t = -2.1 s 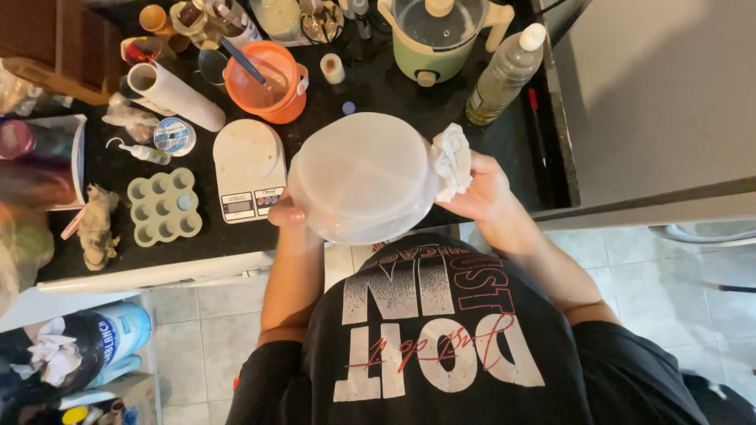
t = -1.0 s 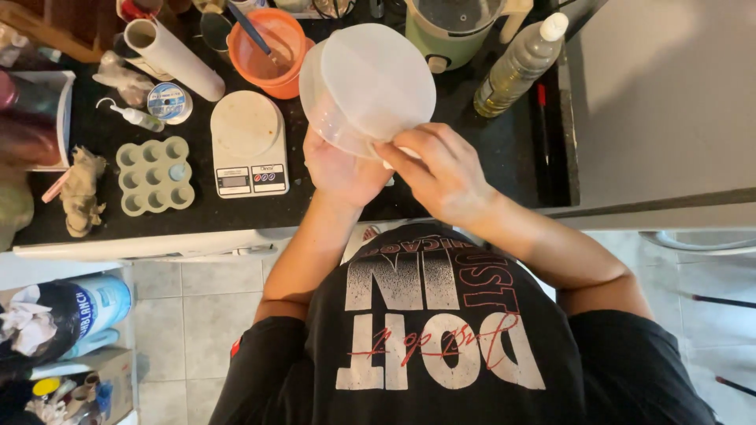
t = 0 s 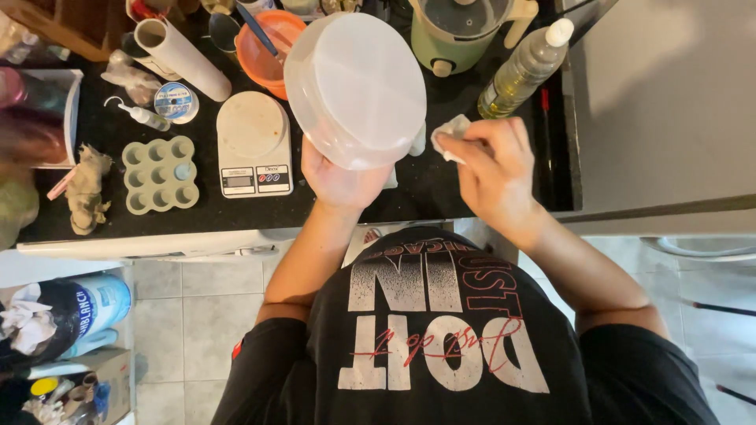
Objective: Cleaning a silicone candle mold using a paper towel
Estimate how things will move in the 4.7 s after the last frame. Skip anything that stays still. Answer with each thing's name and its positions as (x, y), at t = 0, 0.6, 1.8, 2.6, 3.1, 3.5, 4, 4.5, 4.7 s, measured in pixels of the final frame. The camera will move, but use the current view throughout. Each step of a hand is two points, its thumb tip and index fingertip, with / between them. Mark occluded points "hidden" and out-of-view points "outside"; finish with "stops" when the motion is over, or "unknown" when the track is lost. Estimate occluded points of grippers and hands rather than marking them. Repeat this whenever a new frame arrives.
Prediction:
round translucent silicone mold: (356, 90) (378, 101) (401, 105) (403, 129) (387, 96) (390, 91) (400, 72) (409, 65) (399, 69)
crumpled white paper towel: (450, 136) (430, 145) (402, 177) (439, 82) (412, 114) (417, 100) (446, 140) (381, 121) (399, 146)
left hand: (331, 122)/(370, 84) (326, 128)/(366, 93) (358, 138)/(391, 136) (327, 154)/(407, 117) (368, 164)/(407, 95) (361, 146)/(420, 89) (367, 101)/(381, 60) (331, 108)/(385, 69) (347, 92)/(390, 54)
right hand: (466, 143)/(439, 139) (426, 138)/(433, 136) (400, 157)/(398, 161) (451, 80)/(429, 62) (421, 121)/(404, 113) (421, 114)/(402, 103) (443, 161)/(431, 154) (395, 114)/(380, 105) (416, 137)/(399, 129)

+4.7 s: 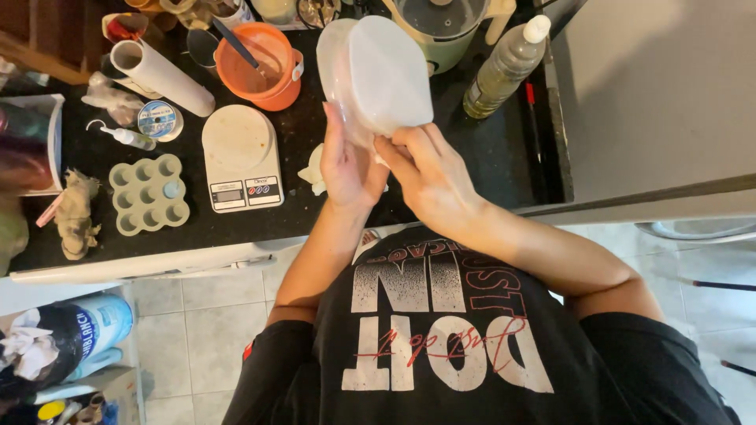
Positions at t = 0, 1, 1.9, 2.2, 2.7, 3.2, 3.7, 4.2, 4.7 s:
round translucent silicone mold: (374, 80) (354, 86) (347, 92) (375, 115) (334, 98) (355, 109) (360, 86) (365, 106) (367, 112)
crumpled white paper towel: (380, 157) (434, 124) (365, 162) (417, 87) (398, 154) (382, 171) (347, 144) (375, 167) (430, 175)
left hand: (324, 106)/(365, 65) (278, 121)/(329, 68) (259, 111)/(342, 76) (296, 115)/(365, 87) (285, 114)/(337, 76) (300, 119)/(355, 88) (316, 125)/(371, 106) (316, 124)/(376, 91) (301, 114)/(357, 78)
right hand: (397, 148)/(380, 140) (432, 113)/(426, 104) (367, 139)/(349, 149) (409, 64)/(393, 71) (396, 149)/(375, 146) (401, 161)/(383, 165) (366, 146)/(345, 135) (395, 166)/(375, 157) (447, 183)/(424, 176)

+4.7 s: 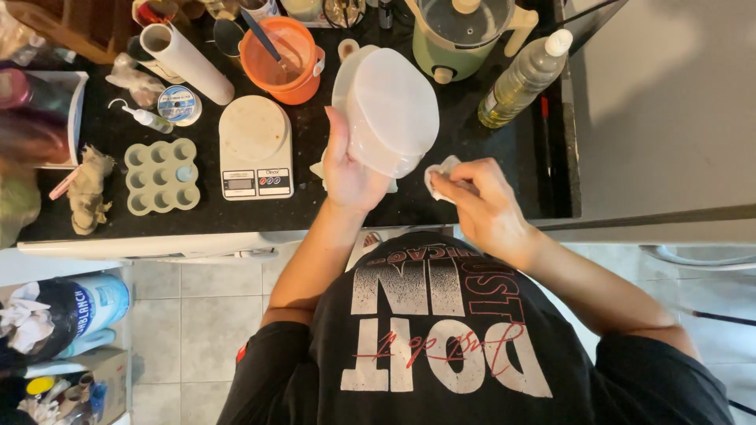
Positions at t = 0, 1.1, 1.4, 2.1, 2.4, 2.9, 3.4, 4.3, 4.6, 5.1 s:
round translucent silicone mold: (385, 110) (388, 86) (376, 94) (381, 77) (362, 85) (368, 85) (393, 101) (376, 95) (392, 100) (387, 95)
crumpled white paper towel: (441, 177) (384, 143) (383, 157) (462, 125) (446, 137) (373, 134) (422, 152) (449, 146) (418, 162) (477, 123)
left hand: (321, 107)/(378, 77) (341, 108)/(405, 86) (317, 98)/(380, 71) (281, 116)/(359, 51) (290, 88)/(343, 43) (304, 92)/(379, 73) (333, 93)/(394, 66) (303, 90)/(361, 52) (313, 90)/(375, 57) (266, 88)/(344, 49)
right hand: (457, 186)/(435, 178) (407, 147)/(382, 134) (410, 164)/(385, 155) (469, 126)/(457, 103) (454, 136)/(449, 119) (391, 135)/(363, 125) (439, 151)/(418, 151) (461, 156)/(439, 149) (429, 171)/(408, 162) (480, 134)/(469, 107)

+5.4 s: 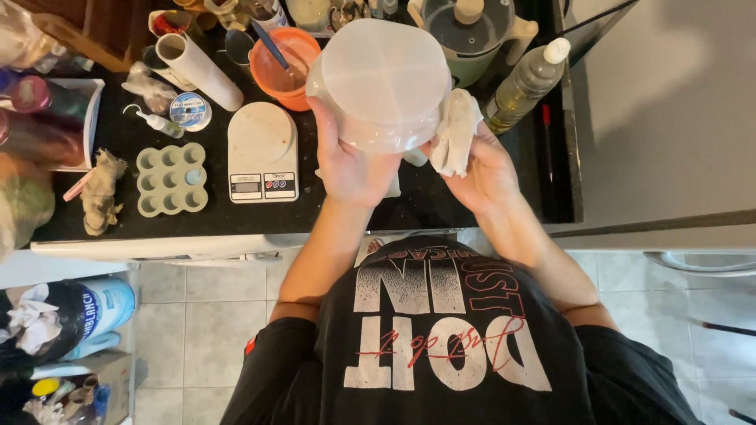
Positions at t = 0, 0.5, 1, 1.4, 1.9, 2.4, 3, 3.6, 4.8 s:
round translucent silicone mold: (379, 85) (376, 85) (392, 92) (395, 88) (401, 96) (389, 85) (373, 70) (409, 79) (403, 87)
crumpled white paper towel: (455, 132) (391, 131) (483, 117) (405, 139) (493, 119) (463, 123) (376, 125) (453, 130) (492, 105)
left hand: (303, 100)/(360, 55) (324, 97)/(381, 70) (333, 93)/(385, 62) (340, 96)/(399, 72) (332, 85)/(382, 62) (305, 94)/(372, 52) (316, 100)/(377, 62) (347, 90)/(403, 57) (308, 80)/(392, 55)
right hand: (455, 133)/(450, 101) (405, 131)/(377, 124) (492, 123)/(471, 119) (416, 146)/(392, 137) (495, 126)/(497, 118) (462, 129)/(468, 117) (398, 130)/(369, 123) (461, 135)/(441, 132) (492, 113)/(497, 122)

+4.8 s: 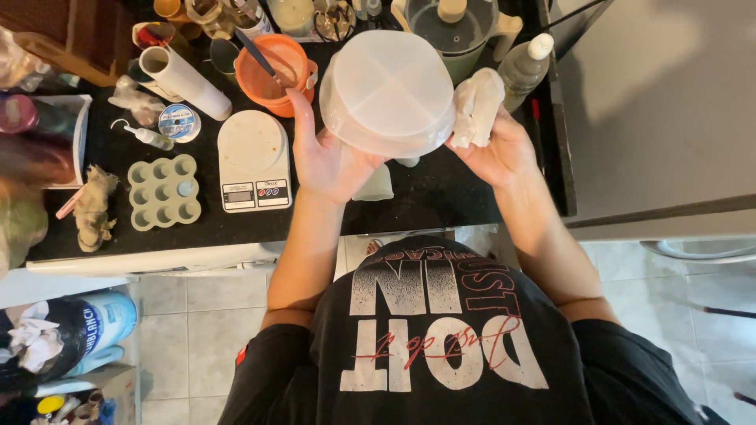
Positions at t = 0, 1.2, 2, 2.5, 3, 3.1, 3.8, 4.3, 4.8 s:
round translucent silicone mold: (386, 94) (365, 86) (369, 95) (370, 101) (369, 106) (364, 106) (374, 110) (333, 100) (363, 100)
crumpled white paper towel: (477, 107) (403, 144) (402, 154) (425, 142) (427, 141) (449, 121) (459, 115) (409, 140) (401, 157)
left hand: (289, 93)/(372, 64) (303, 103)/(342, 66) (303, 105)/(347, 71) (293, 102)/(335, 69) (291, 103)/(329, 71) (289, 107)/(327, 72) (287, 97)/(327, 74) (280, 123)/(308, 71) (298, 110)/(350, 67)
right hand: (478, 115)/(483, 124) (406, 148)/(382, 143) (408, 161)/(385, 154) (414, 158)/(400, 147) (413, 157)/(403, 149) (444, 139)/(424, 129) (458, 121)/(456, 104) (423, 138)/(409, 135) (411, 152)/(383, 153)

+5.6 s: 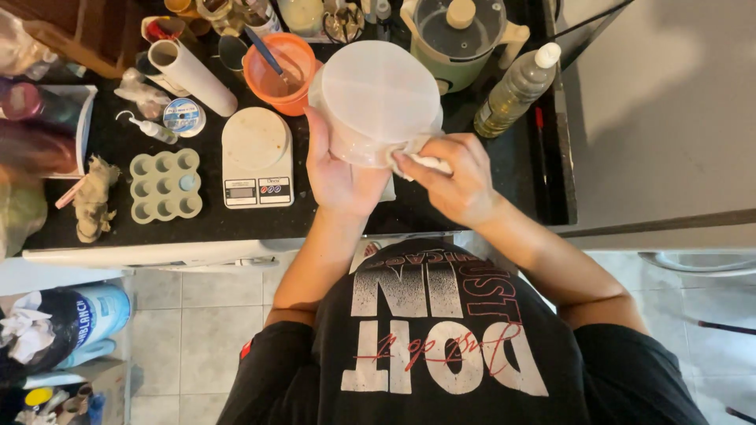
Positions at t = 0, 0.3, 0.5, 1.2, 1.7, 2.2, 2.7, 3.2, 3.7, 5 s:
round translucent silicone mold: (376, 103) (377, 98) (368, 99) (384, 104) (377, 80) (382, 73) (378, 85) (378, 86) (376, 77) (395, 87)
crumpled white paper towel: (416, 158) (402, 163) (428, 141) (484, 109) (442, 119) (392, 130) (453, 123) (449, 130) (409, 134) (486, 113)
left hand: (300, 105)/(351, 65) (314, 110)/(357, 73) (299, 106)/(339, 62) (280, 95)/(351, 65) (304, 88)/(357, 54) (342, 100)/(376, 73) (330, 107)/(367, 77) (330, 109)/(367, 80) (334, 109)/(376, 83) (326, 95)/(364, 82)
right hand: (415, 160)/(399, 159) (407, 166)/(379, 160) (436, 151)/(411, 144) (488, 119)/(485, 99) (443, 124)/(446, 112) (397, 132)/(379, 128) (461, 132)/(437, 125) (449, 137)/(431, 133) (416, 135)/(396, 133) (495, 118)/(484, 101)

